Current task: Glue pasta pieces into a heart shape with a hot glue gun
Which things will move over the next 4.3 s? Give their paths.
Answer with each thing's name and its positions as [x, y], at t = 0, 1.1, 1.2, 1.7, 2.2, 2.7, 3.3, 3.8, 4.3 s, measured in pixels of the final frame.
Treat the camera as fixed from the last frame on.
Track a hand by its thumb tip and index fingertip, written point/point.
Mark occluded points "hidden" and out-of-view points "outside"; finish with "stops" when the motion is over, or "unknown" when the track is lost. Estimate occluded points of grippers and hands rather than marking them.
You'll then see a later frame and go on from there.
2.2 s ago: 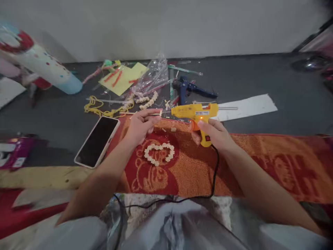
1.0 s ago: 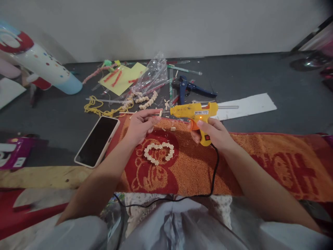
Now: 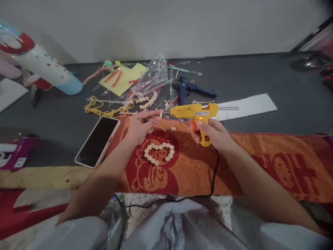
yellow hot glue gun: [201, 115] [201, 114] [201, 114] [200, 115] [200, 116] [202, 117] [213, 109] [216, 116] [213, 117]
small cream pasta piece: [161, 114] [161, 114] [161, 115] [161, 114] [161, 114] [160, 112] [160, 112] [159, 112] [155, 109]
left hand: [163, 120]/[161, 112] [162, 120]/[162, 112] [162, 120]/[162, 112] [163, 120]/[161, 112] [162, 119]/[161, 111] [162, 119]/[160, 111] [162, 118]/[160, 110] [161, 117]/[159, 110] [157, 112]/[155, 107]
right hand: [196, 121]/[193, 133] [196, 122]/[195, 134] [196, 122]/[195, 134] [197, 123]/[193, 133] [197, 124]/[192, 134] [200, 124]/[192, 133] [208, 119]/[210, 113] [215, 125]/[222, 120] [203, 122]/[203, 121]

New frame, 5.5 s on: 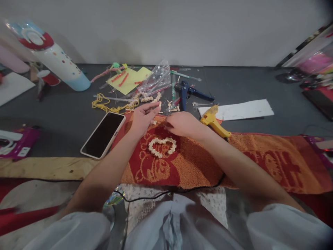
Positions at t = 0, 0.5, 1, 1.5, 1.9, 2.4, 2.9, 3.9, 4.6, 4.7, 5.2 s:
small cream pasta piece: [160, 105] [165, 109] [171, 117] [176, 120] stops
small cream pasta piece: hidden [174, 119] [182, 118] [180, 119] [179, 119] [178, 120] stops
left hand: [162, 108]/[160, 104] [166, 112]/[166, 108] [172, 120]/[172, 117] [176, 123]/[177, 120] [177, 123]/[177, 121] [178, 124]/[176, 122] [175, 122]/[174, 117] [174, 123]/[176, 119] [171, 125]/[175, 119] [172, 122]/[174, 119] [176, 122]/[174, 124]
right hand: [167, 125]/[169, 126] [174, 121]/[175, 121] [183, 122]/[182, 116] [181, 123]/[183, 113] [180, 124]/[184, 115] [181, 123]/[180, 120] [179, 121]/[180, 117] [175, 122]/[176, 122] [177, 123]/[175, 121] [177, 122]/[176, 118] [178, 119]/[176, 122]

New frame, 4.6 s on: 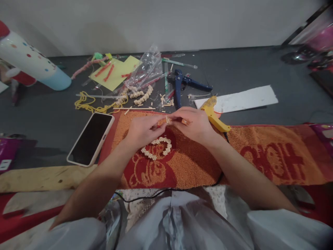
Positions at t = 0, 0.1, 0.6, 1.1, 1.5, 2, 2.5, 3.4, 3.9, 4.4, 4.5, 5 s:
left hand: [164, 124]/[168, 117] [164, 121]/[166, 117] [169, 121]/[166, 123] [168, 123]/[167, 127] [169, 122]/[166, 129] [167, 122]/[167, 115] [166, 122]/[168, 116] [166, 121]/[168, 114] [172, 125]/[172, 117] [175, 127]/[167, 123] [176, 127]/[167, 124] [172, 127]/[167, 124]
right hand: [170, 121]/[168, 120] [169, 121]/[169, 117] [171, 118]/[169, 121] [169, 121]/[169, 122] [168, 122]/[170, 124] [168, 117]/[170, 120] [167, 119]/[170, 120] [173, 115]/[171, 117] [173, 121]/[171, 120] [170, 124]/[170, 125] [170, 125]/[170, 126] [168, 127]/[169, 129]

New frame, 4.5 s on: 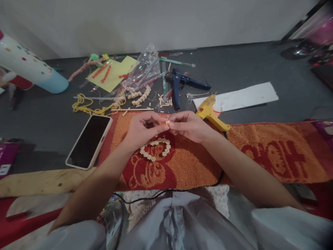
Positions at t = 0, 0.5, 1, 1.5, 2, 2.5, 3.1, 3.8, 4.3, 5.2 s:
left hand: [174, 128]/[165, 125] [170, 128]/[165, 125] [167, 119]/[165, 125] [167, 123]/[163, 126] [162, 118]/[157, 121] [142, 103]/[139, 107] [159, 113]/[158, 103] [164, 121]/[162, 117] [163, 123]/[164, 117] [166, 122]/[165, 116]
right hand: [168, 126]/[168, 127] [166, 128]/[167, 130] [168, 126]/[169, 130] [166, 127]/[168, 131] [167, 127]/[171, 131] [169, 124]/[173, 129] [167, 118]/[164, 120] [167, 120]/[161, 112] [167, 121]/[163, 116] [166, 120]/[164, 116]

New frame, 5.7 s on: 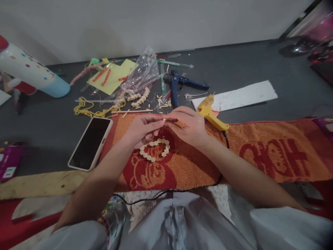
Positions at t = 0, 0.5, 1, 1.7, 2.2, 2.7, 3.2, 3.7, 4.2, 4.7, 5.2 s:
yellow hot glue gun: [208, 112] [208, 112] [206, 113] [209, 109] [239, 94] [211, 93] [190, 106] [190, 106] [191, 106] [192, 106] [194, 106]
small cream pasta piece: [164, 121] [163, 121] [160, 116] [161, 116] [160, 116] [156, 112] [153, 110] stops
left hand: [168, 123]/[166, 122] [167, 123]/[164, 123] [163, 120]/[157, 120] [161, 120]/[157, 119] [162, 121]/[157, 119] [158, 116]/[153, 116] [155, 112]/[150, 116] [156, 114]/[149, 118] [157, 114]/[150, 118] [158, 114]/[153, 113] [158, 115]/[154, 112]
right hand: [167, 120]/[163, 121] [166, 121]/[160, 120] [202, 112]/[205, 113] [211, 118]/[214, 118] [237, 103]/[232, 108] [202, 106]/[201, 110] [188, 113]/[189, 125] [188, 114]/[192, 128] [188, 116]/[188, 127] [190, 115]/[187, 126] [191, 115]/[193, 128]

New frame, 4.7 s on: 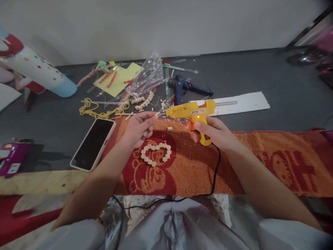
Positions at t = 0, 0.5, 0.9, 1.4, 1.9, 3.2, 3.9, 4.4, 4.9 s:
yellow hot glue gun: [197, 113] [198, 113] [198, 113] [197, 115] [201, 112] [206, 121] stops
small cream pasta piece: [157, 115] [157, 115] [158, 115] [158, 114] [158, 115] [138, 105] [137, 106] [154, 113] [163, 121]
left hand: [161, 119]/[156, 117] [162, 120]/[157, 117] [162, 120]/[157, 116] [161, 120]/[157, 116] [161, 120]/[157, 115] [141, 105]/[138, 107] [139, 104]/[137, 107] [156, 117]/[153, 116] [165, 125]/[161, 122]
right hand: [193, 123]/[191, 132] [195, 122]/[196, 135] [194, 123]/[195, 134] [194, 125]/[194, 134] [195, 122]/[195, 131] [157, 129]/[160, 128] [152, 128]/[147, 128] [168, 130]/[168, 122] [170, 123]/[172, 122]

